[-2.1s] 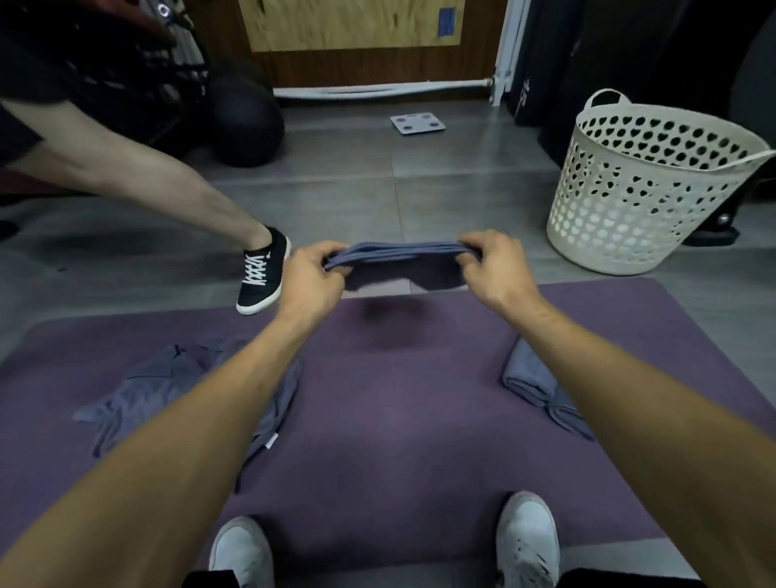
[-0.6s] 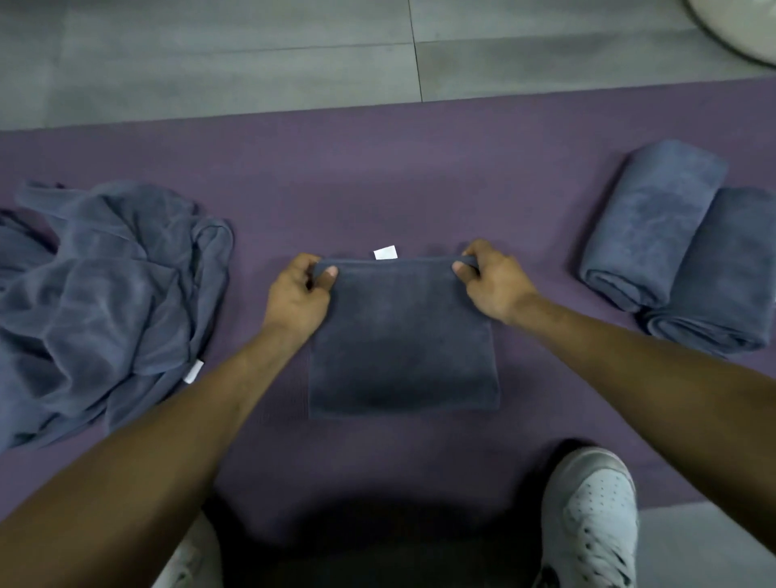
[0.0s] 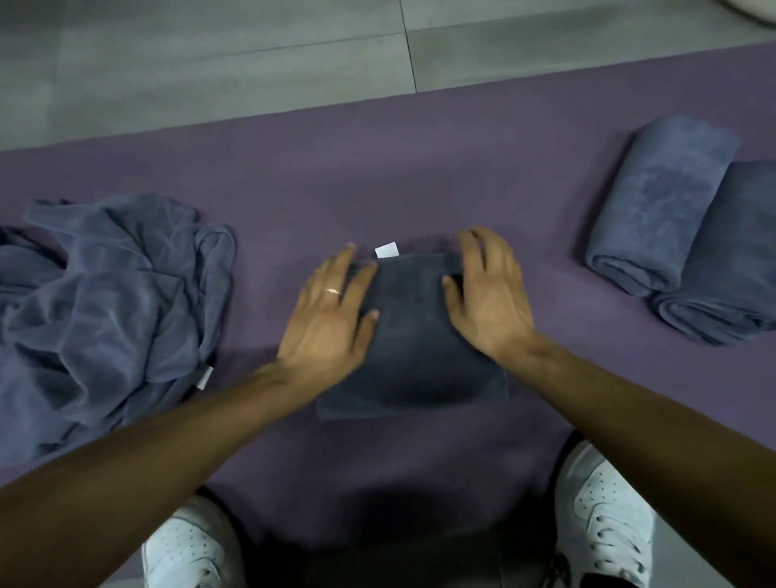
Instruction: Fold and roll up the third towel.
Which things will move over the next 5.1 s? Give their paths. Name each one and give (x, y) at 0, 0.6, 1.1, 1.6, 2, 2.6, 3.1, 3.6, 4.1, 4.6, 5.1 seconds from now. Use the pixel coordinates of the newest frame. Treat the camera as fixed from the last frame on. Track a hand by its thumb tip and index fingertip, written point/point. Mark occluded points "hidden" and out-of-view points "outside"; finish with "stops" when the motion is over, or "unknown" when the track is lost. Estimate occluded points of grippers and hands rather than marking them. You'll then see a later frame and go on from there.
gray-blue towel with white tag: (410, 335) (404, 335) (406, 329) (405, 308) (402, 289) (404, 329) (394, 290) (406, 291) (389, 299) (398, 290) (381, 314)
left hand: (370, 310)/(363, 265) (376, 330)/(348, 280) (360, 420)/(368, 363) (324, 323)/(330, 311) (342, 302)/(316, 290) (341, 380)/(352, 343) (326, 287)/(310, 291) (382, 297)/(371, 260) (338, 307)/(299, 294) (338, 295)/(315, 268) (347, 296)/(344, 300)
right hand: (452, 275)/(466, 238) (420, 327)/(438, 274) (462, 422)/(437, 362) (481, 347)/(476, 320) (467, 277)/(479, 278) (480, 354)/(471, 325) (457, 256)/(475, 264) (433, 275)/(433, 234) (397, 283)/(395, 247) (405, 300)/(378, 257) (375, 318)/(375, 304)

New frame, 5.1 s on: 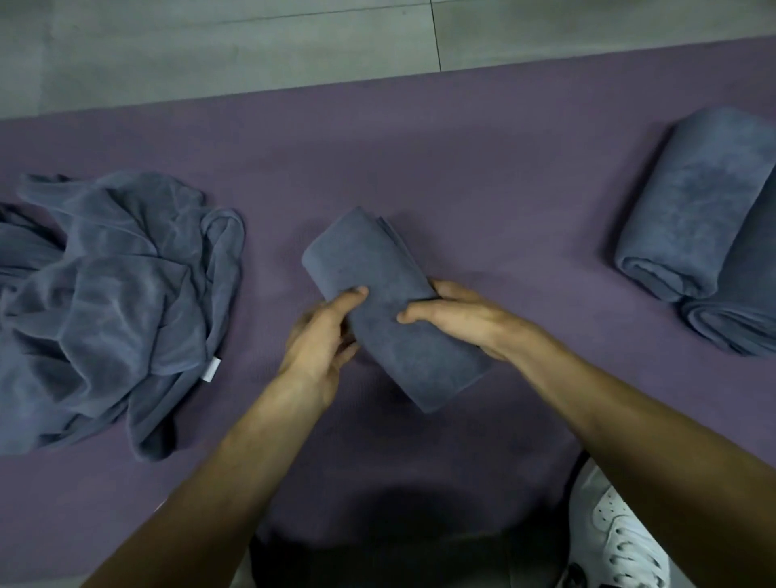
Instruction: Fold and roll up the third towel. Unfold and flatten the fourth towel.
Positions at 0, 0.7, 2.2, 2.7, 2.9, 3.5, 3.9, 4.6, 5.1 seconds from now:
gray-blue towel with white tag: (394, 308) (424, 282) (718, 187) (678, 208) stops
gray-blue towel with white logo: (136, 299) (136, 299) (136, 299) (136, 299) (136, 299) (167, 274) (140, 356) outside (369, 393)
left hand: (365, 292)/(359, 294) (413, 245)/(425, 234) (717, 213)/(710, 216) (551, 264)/(585, 253) (361, 325)/(390, 311) (123, 377)/(146, 353) outside unknown
right hand: (394, 317)/(393, 300) (452, 330)/(447, 307) (739, 247)/(736, 275) (609, 287)/(597, 278) (436, 326)/(425, 321) (260, 366)/(257, 366) (19, 560)/(74, 406) unknown

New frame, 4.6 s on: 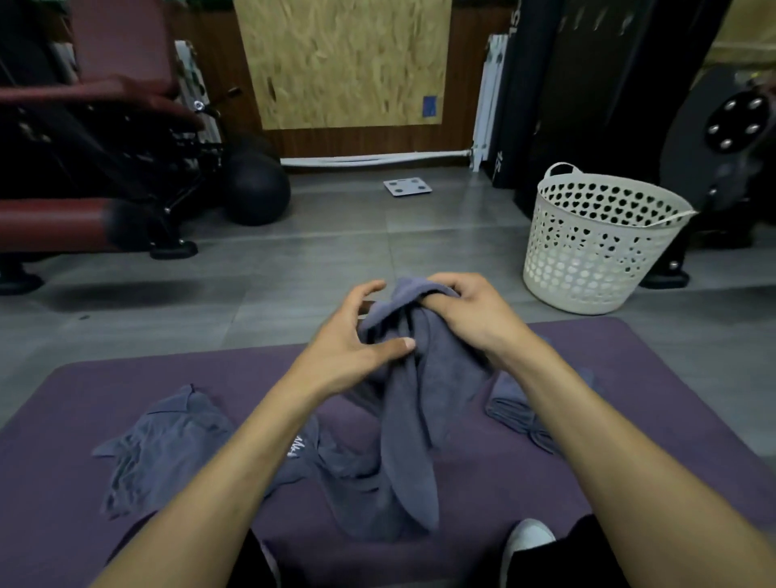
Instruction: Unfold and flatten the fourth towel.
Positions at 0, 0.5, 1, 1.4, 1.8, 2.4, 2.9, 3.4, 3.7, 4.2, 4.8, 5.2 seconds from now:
gray-blue towel with white logo: (400, 412) (369, 391) (387, 413) (377, 413) (382, 417) (388, 408) (394, 415) (402, 411) (400, 403) (388, 401) (320, 234) (369, 190)
left hand: (412, 341)/(396, 297) (362, 316)/(364, 306) (375, 312)/(394, 304) (378, 312)/(378, 323) (382, 338)/(373, 340) (404, 327)/(398, 323) (369, 343)/(375, 349) (405, 348)/(393, 335) (351, 332)/(356, 340) (296, 297)/(295, 291) outside unknown
right hand: (420, 298)/(408, 304) (449, 311)/(449, 319) (427, 323)/(429, 331) (401, 335)/(398, 321) (440, 312)/(421, 307) (440, 307)/(435, 316) (440, 334)/(442, 319) (424, 327)/(431, 335) (443, 322)/(451, 330) (498, 306)/(497, 310) outside unknown

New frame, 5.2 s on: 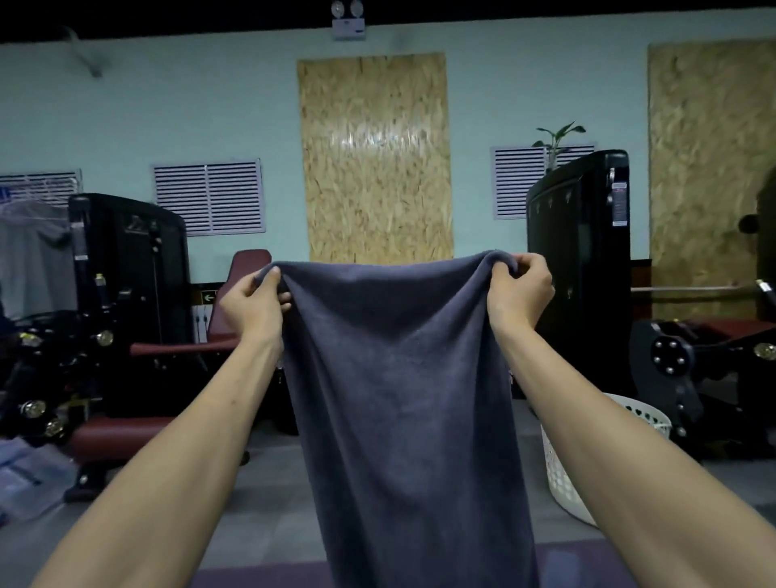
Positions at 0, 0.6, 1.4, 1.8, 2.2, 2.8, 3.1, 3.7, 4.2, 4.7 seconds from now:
gray-blue towel with white logo: (406, 424) (399, 433) (411, 416) (412, 530) outside outside outside outside outside outside
left hand: (274, 270)/(277, 272) (326, 317)/(332, 317) (331, 338)/(338, 339) (341, 411)/(347, 412) (363, 524)/(362, 532) outside outside outside stops
right hand: (509, 263)/(508, 259) (469, 314)/(469, 315) (476, 337)/(479, 339) (468, 407)/(475, 413) (455, 535)/(458, 543) (424, 584)/(428, 587) outside outside stops

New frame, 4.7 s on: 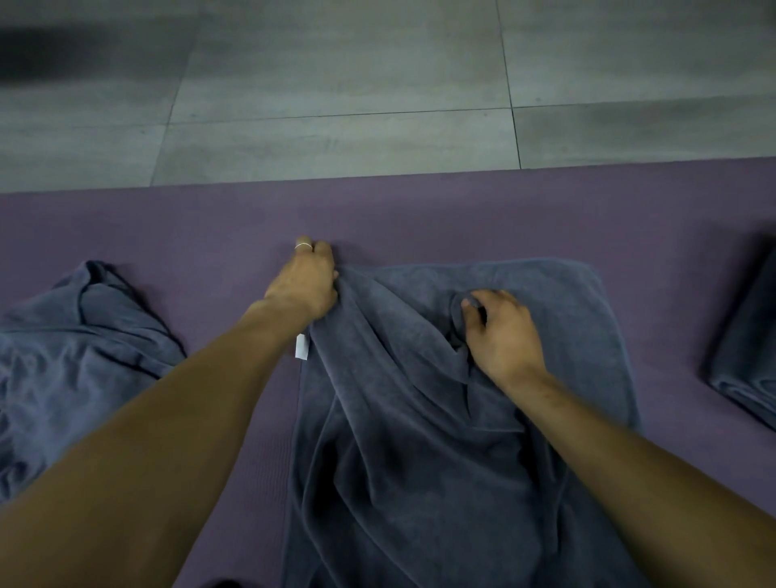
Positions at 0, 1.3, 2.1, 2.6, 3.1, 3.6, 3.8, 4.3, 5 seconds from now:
gray-blue towel with white logo: (449, 430) (517, 437) (515, 440) (516, 439) (517, 443) outside hidden hidden hidden
left hand: (330, 270)/(321, 266) (475, 309)/(477, 303) (473, 314)/(476, 307) (477, 313)/(479, 307) (470, 315)/(474, 315) (357, 342)/(407, 402) unknown
right hand: (471, 296)/(468, 304) (590, 264)/(597, 269) (604, 267)/(611, 260) (578, 269)/(599, 257) (611, 290)/(604, 278) outside unknown

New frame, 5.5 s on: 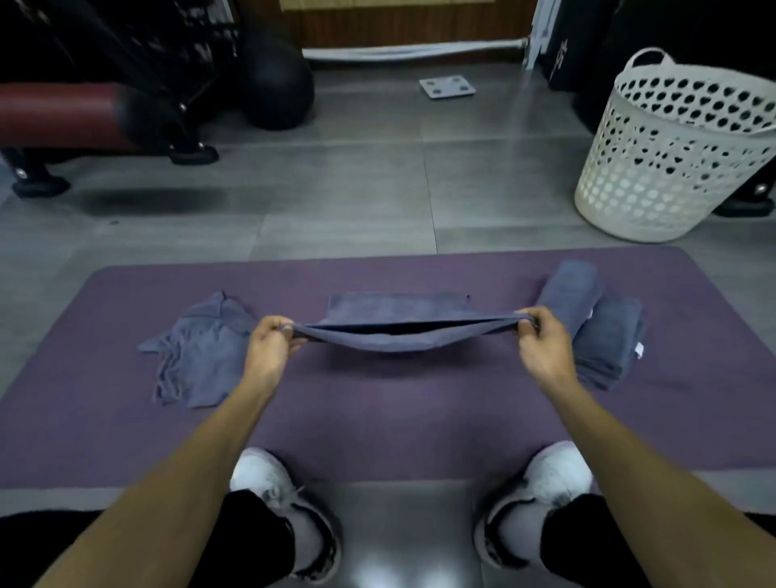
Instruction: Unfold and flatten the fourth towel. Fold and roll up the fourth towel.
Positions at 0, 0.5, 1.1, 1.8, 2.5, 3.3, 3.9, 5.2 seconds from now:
gray-blue towel with white logo: (403, 325) (407, 370) (405, 351) (406, 354) (401, 351) (402, 349) (402, 349) (415, 345)
left hand: (281, 331)/(291, 326) (299, 393)/(306, 389) (326, 315)/(330, 317) (348, 320)/(347, 319) (344, 310)/(345, 308) (426, 328)/(424, 320) (425, 328)/(424, 310) (470, 314)/(471, 313)
right hand: (523, 324)/(514, 320) (524, 388)/(519, 388) (475, 314)/(476, 314) (416, 321)/(419, 313) (414, 306)/(421, 307) (485, 321)/(478, 318) (487, 307)/(480, 306) (470, 347)/(479, 344)

